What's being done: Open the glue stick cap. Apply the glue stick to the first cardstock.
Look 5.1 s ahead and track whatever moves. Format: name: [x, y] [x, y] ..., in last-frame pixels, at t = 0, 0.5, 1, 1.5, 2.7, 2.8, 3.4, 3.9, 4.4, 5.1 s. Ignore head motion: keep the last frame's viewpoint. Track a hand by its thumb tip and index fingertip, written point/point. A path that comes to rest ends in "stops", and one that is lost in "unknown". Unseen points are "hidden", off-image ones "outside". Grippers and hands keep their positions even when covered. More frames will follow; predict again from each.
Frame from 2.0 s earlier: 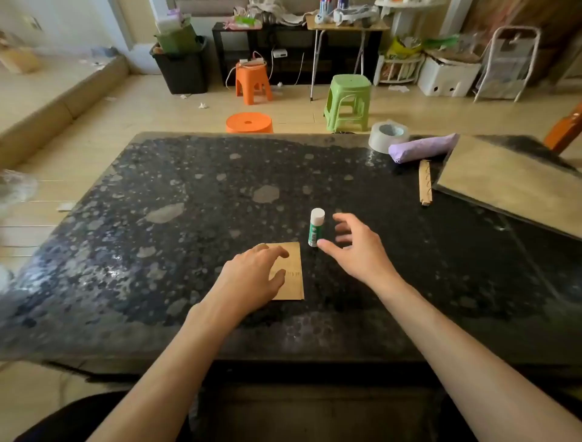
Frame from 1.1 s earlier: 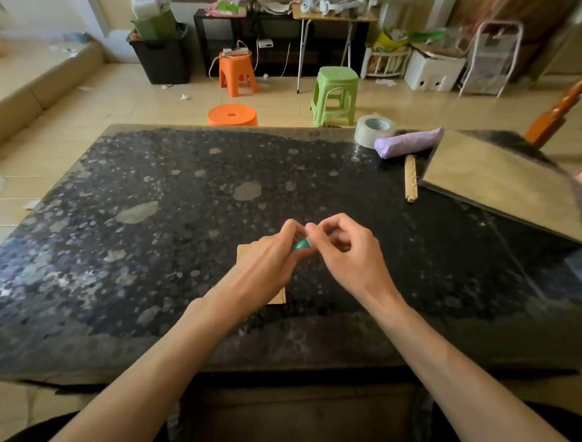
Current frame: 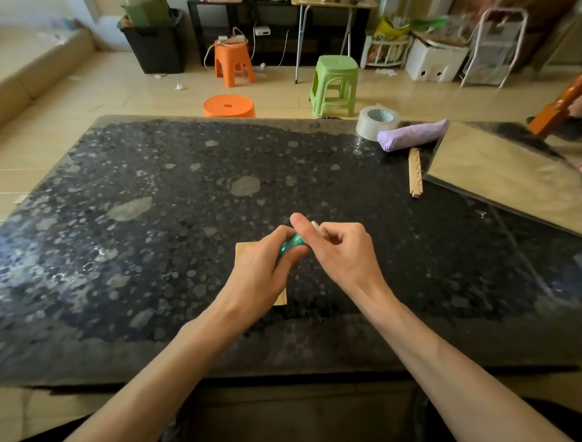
green and white glue stick: [292, 243] [295, 247] [294, 251] [290, 262] [245, 246] [255, 247] [262, 238] [257, 238] [303, 236] [305, 242]
white glue stick cap: [316, 227] [322, 235] [321, 237] [315, 241] [372, 213] [339, 233] [293, 224] [281, 215] stops
left hand: [303, 244]/[303, 245] [303, 250]/[297, 272] [306, 254]/[303, 261] [299, 250]/[293, 274] [252, 249]/[256, 254] [265, 250]/[267, 247] [273, 239]/[264, 231] [266, 231]/[259, 226] [300, 229]/[302, 229] [298, 239]/[301, 234]
right hand: [296, 217]/[312, 261] [301, 226]/[333, 261] [302, 227]/[315, 268] [294, 231]/[320, 267] [354, 210]/[369, 238] [323, 239]/[336, 250] [291, 226]/[295, 218] [295, 232]/[285, 219] [323, 245]/[318, 247] [317, 264]/[320, 253]

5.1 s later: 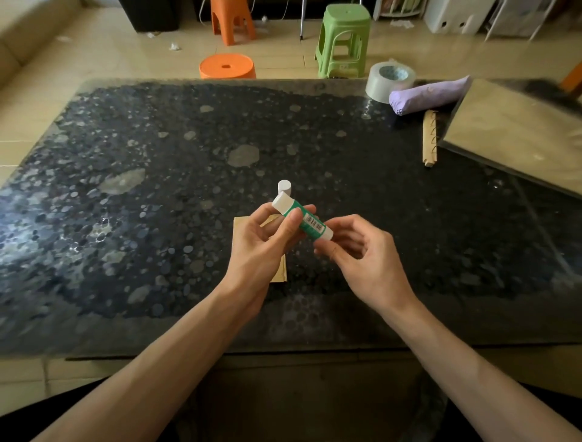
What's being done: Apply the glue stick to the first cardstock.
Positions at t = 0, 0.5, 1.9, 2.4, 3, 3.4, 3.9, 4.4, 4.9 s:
green and white glue stick: [304, 218] [294, 215] [295, 213] [293, 214] [294, 191] [305, 183] stops
single brown cardstock sheet: [280, 268] [280, 268] [280, 268] [280, 268] [280, 268] [280, 268] [280, 268] [254, 252] [251, 241]
stack of brown cardstock: [280, 271] [280, 271] [280, 271] [280, 271] [280, 271] [280, 271] [280, 271] [255, 254] [252, 243]
left hand: [296, 214]/[300, 208] [288, 213]/[291, 209] [289, 213]/[293, 198] [287, 213]/[293, 201] [303, 203]/[293, 174] [281, 209]/[272, 177] [273, 217]/[267, 184] [265, 292]/[279, 241] [260, 267]/[273, 240]
right hand: [316, 241]/[320, 229] [317, 233]/[311, 231] [308, 238]/[309, 226] [301, 240]/[306, 225] [293, 211]/[301, 193] [302, 196]/[310, 184] [308, 212]/[318, 191] [315, 252]/[315, 237] [287, 271]/[291, 247]

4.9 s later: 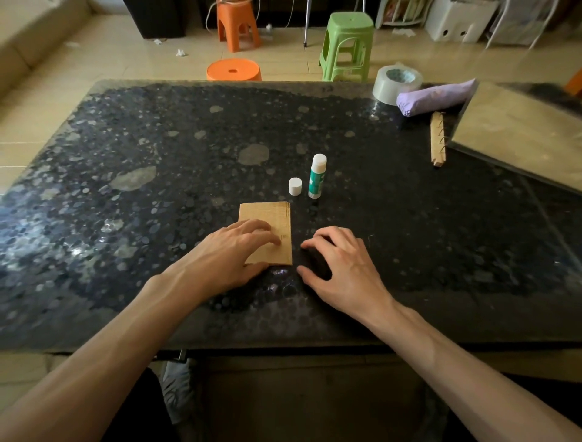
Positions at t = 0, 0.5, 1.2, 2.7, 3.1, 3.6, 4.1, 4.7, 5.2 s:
green and white glue stick: [316, 178] [316, 178] [316, 178] [316, 176] [341, 196] [384, 237] [336, 234] [321, 238] [314, 248]
single brown cardstock sheet: [266, 233] [250, 208] [309, 233] [334, 271] stops
stack of brown cardstock: [267, 235] [252, 210] stops
left hand: [273, 262]/[285, 236] [257, 234]/[260, 222] [330, 249]/[337, 235] [310, 264]/[306, 244] [323, 276]/[325, 246] [329, 284]/[328, 250] [317, 286]/[313, 268] [318, 286]/[302, 255] [317, 282]/[301, 251]
right hand: [299, 266]/[303, 243] [273, 239]/[276, 219] [331, 222]/[323, 234] [310, 180]/[319, 168] [337, 194]/[343, 185] [374, 235]/[380, 225] [326, 245]/[331, 223] [315, 253]/[312, 216] [303, 263]/[316, 243]

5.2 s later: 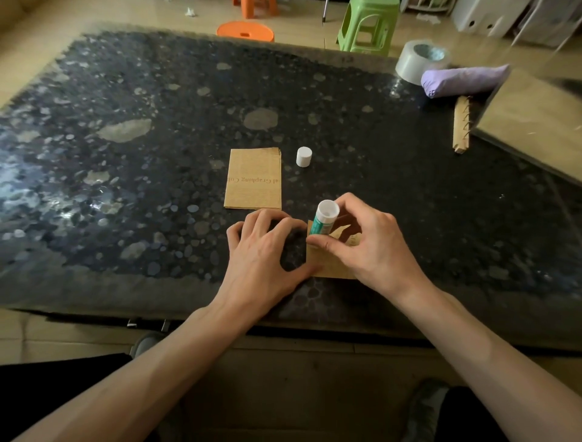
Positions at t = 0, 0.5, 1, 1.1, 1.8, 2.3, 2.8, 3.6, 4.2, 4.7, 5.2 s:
green and white glue stick: [322, 221] [323, 226] [322, 226] [322, 230] [321, 229] [322, 223] [318, 218] [319, 211] [323, 204] [332, 214] [321, 227]
right hand: [308, 238]/[324, 217] [323, 240]/[311, 219] [314, 243]/[315, 219] [323, 243]/[311, 222] [317, 244]/[314, 219] [316, 237]/[316, 215] [311, 232]/[316, 209] [313, 223]/[318, 205] [318, 216]/[321, 198] [320, 230]/[321, 211] [310, 244]/[320, 222]

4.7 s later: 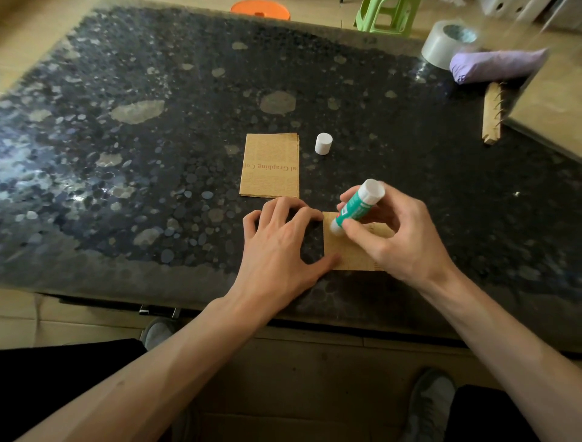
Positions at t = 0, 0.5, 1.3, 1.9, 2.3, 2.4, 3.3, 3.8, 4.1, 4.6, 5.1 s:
green and white glue stick: [356, 206] [344, 219] [343, 206] [340, 197] [339, 195] [340, 196] [346, 213] [349, 214] [348, 210] [345, 201] [343, 193]
right hand: [342, 222]/[344, 202] [332, 237]/[343, 213] [337, 222]/[340, 200] [334, 214]/[339, 193] [334, 210]/[340, 191] [335, 211]/[340, 192] [331, 231]/[340, 209] [339, 227]/[343, 207] [343, 224]/[344, 206] [337, 215]/[346, 198] [336, 206]/[344, 188]

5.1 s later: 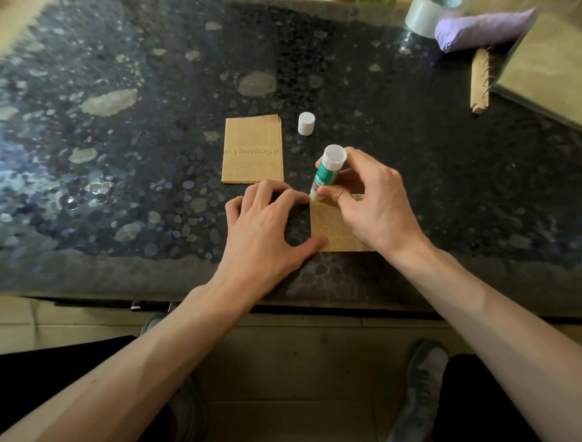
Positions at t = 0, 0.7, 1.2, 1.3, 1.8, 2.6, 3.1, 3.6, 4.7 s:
green and white glue stick: [326, 172] [333, 185] [328, 188] [328, 188] [326, 175] [341, 161] [327, 191] [325, 180] [326, 187]
right hand: [321, 186]/[327, 167] [323, 200]/[326, 170] [319, 204]/[323, 179] [320, 204]/[324, 179] [316, 192]/[325, 169] [330, 176]/[338, 155] [319, 207]/[323, 185] [317, 195]/[324, 173] [316, 205]/[322, 180]

